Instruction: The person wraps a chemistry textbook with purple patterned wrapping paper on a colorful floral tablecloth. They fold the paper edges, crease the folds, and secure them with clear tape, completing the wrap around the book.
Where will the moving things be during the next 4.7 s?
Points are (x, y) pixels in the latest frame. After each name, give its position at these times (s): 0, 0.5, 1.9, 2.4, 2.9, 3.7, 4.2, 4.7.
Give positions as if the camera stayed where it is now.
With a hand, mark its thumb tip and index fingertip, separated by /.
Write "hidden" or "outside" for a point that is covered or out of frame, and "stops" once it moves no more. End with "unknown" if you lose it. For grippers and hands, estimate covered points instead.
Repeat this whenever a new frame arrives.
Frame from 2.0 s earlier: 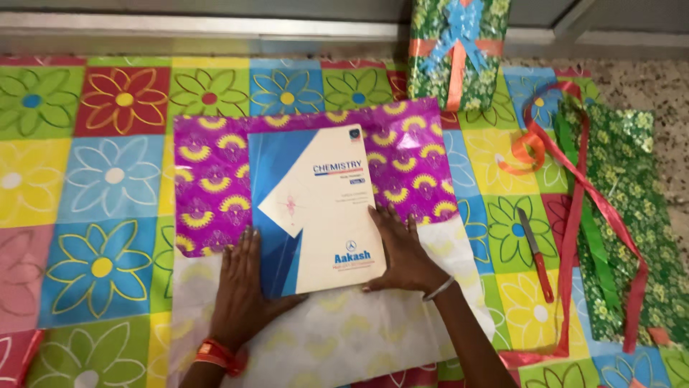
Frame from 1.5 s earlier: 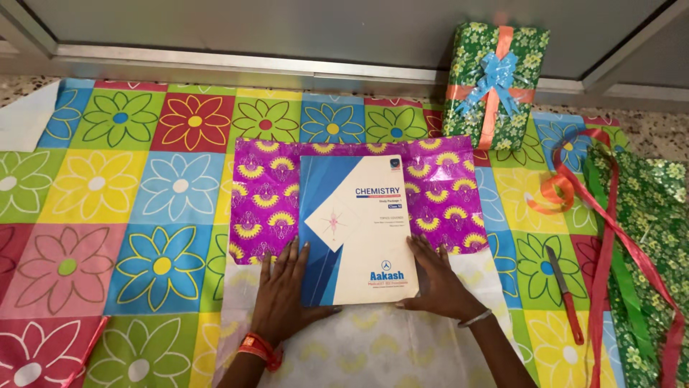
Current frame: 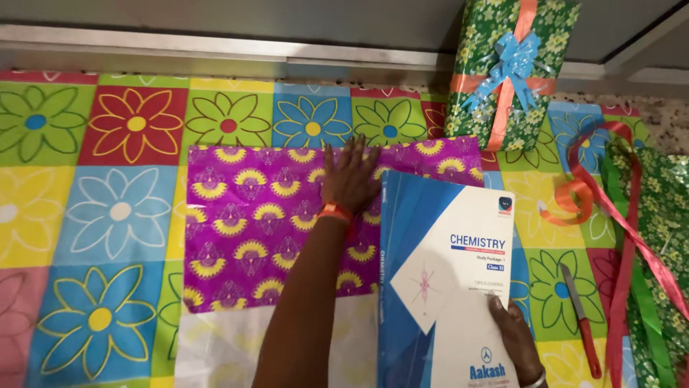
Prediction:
blue and white chemistry textbook: (445, 286) (425, 256) (370, 325) (370, 325) (370, 325) (370, 325) (339, 313) (345, 308)
purple patterned wrapping paper: (336, 296) (339, 301) (354, 303) (355, 302) (350, 294) (325, 305) (321, 316) (322, 313)
left hand: (382, 173)/(378, 143) (352, 192)/(354, 162) (300, 264)/(280, 223) (231, 236)/(175, 230) (217, 252)/(208, 257) (186, 264)/(175, 264) (308, 319)/(278, 280) (317, 322)/(284, 281)
right hand: (493, 300)/(478, 298) (479, 265)/(468, 257) (430, 197)/(446, 168) (471, 271)/(497, 250) (474, 255)/(486, 254) (456, 264)/(473, 252) (392, 319)/(415, 268) (432, 286)/(456, 250)

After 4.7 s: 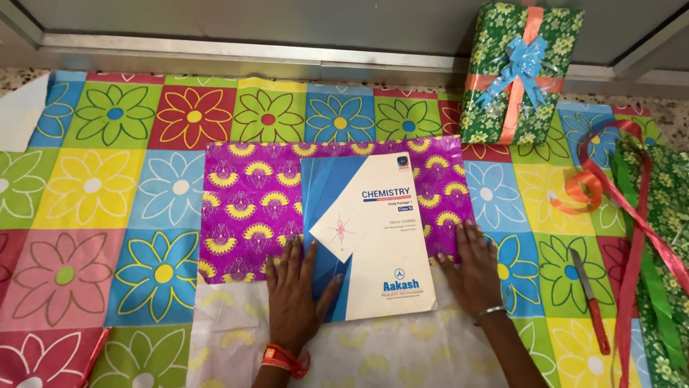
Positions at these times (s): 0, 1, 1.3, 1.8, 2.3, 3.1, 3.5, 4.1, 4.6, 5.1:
left hand: (337, 277)/(309, 241) (346, 323)/(317, 253) (347, 327)/(322, 262) (345, 324)/(323, 262) (343, 324)/(320, 262) (346, 318)/(322, 257) (345, 319)/(321, 258) (345, 319)/(321, 258) outside/(387, 363) outside/(357, 378)
right hand: (440, 257)/(462, 225) (406, 317)/(421, 271) (409, 317)/(423, 272) (409, 314)/(422, 275) (391, 194)/(401, 165) (424, 153)/(441, 133) (427, 157)/(436, 143) (428, 293)/(444, 256) (414, 387)/(403, 366) outside/(420, 383)

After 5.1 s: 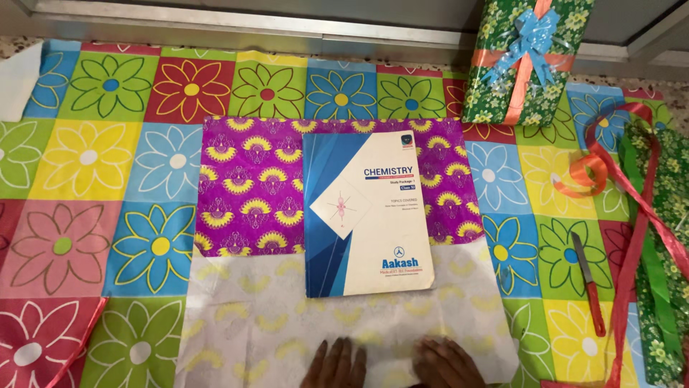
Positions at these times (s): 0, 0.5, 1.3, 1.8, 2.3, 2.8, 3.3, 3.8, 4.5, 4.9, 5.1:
purple patterned wrapping paper: (340, 247) (341, 237) (338, 220) stops
left hand: (357, 364)/(356, 349) (315, 302)/(323, 289) (375, 293)/(367, 250) (374, 351)/(405, 347) (379, 344)/(402, 321) (386, 328)/(385, 282) (391, 326)/(384, 275) (385, 324)/(378, 278) (391, 271)/(383, 229) stops
right hand: (425, 369)/(418, 355) (459, 293)/(448, 276) (416, 218)/(418, 213) (482, 300)/(471, 305) (431, 268)/(421, 272) (463, 257)/(449, 247) (497, 258)/(495, 248) (375, 279)/(381, 240) (394, 261)/(394, 228) (480, 268)/(503, 246) (499, 276)/(513, 256)

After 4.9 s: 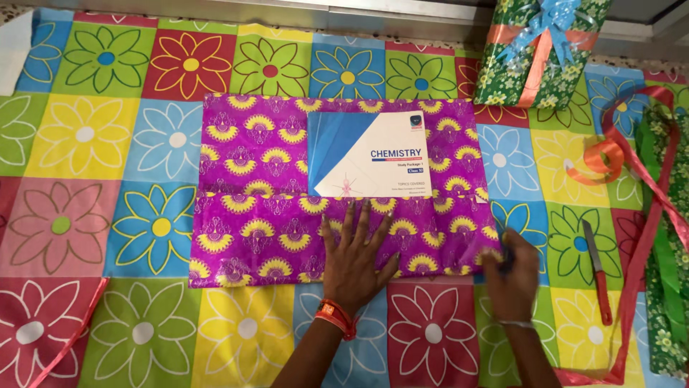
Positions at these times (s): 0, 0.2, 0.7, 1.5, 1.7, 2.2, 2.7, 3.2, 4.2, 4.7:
right hand: (484, 252)/(509, 231) (502, 260)/(517, 241) (495, 261)/(496, 255) (475, 208)/(485, 200) (489, 202)/(491, 201) (490, 199)/(492, 204) (484, 233)/(486, 234) (489, 233)/(493, 223) (428, 187)/(436, 188) (427, 188)/(431, 191)

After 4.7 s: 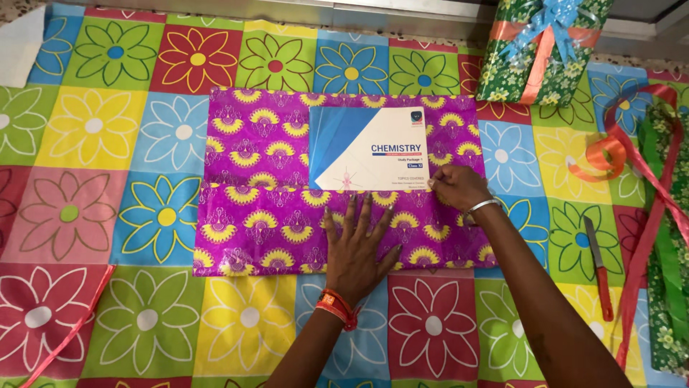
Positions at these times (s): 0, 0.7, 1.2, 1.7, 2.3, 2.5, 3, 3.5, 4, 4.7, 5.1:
left hand: (401, 246)/(390, 203) (389, 245)/(387, 206) (386, 247)/(370, 196) (287, 198)/(264, 171) (395, 227)/(384, 199) (394, 229)/(383, 198) (395, 228)/(383, 197) (396, 229)/(384, 197) (394, 230)/(383, 198) (383, 230)/(381, 199) (322, 238)/(303, 201)
right hand: (430, 184)/(434, 187) (351, 254)/(357, 217) (380, 227)/(391, 193) (379, 226)/(388, 192) (439, 216)/(445, 190) (547, 206)/(523, 193) (594, 225)/(569, 215) (557, 219)/(549, 209) (583, 231)/(580, 229) (391, 227)/(394, 195) (391, 226)/(394, 193)

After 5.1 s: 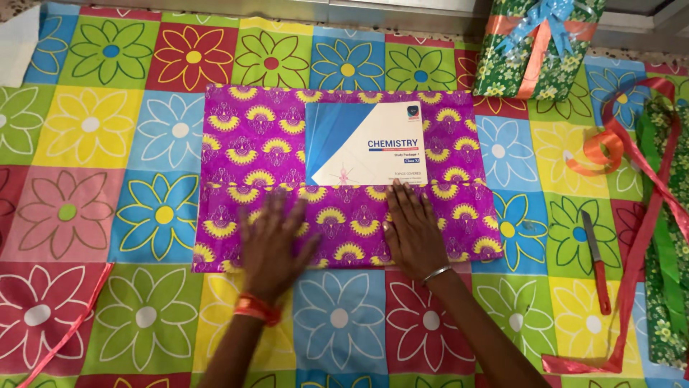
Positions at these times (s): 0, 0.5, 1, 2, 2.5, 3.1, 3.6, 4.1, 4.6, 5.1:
left hand: (320, 235)/(300, 197) (230, 225)/(196, 195) (395, 236)/(382, 200) (396, 234)/(384, 197) (397, 233)/(385, 198) (388, 233)/(386, 198) (389, 233)/(376, 193) (362, 221)/(343, 183) (349, 219)/(341, 185) (259, 206)/(235, 183)
right hand: (389, 222)/(392, 188) (389, 222)/(392, 188) (391, 222)/(393, 191) (500, 252)/(498, 247) (501, 248)/(504, 245) (384, 263)/(396, 223) (400, 208)/(408, 174) (399, 214)/(407, 179) (355, 234)/(353, 200) (345, 231)/(349, 196)

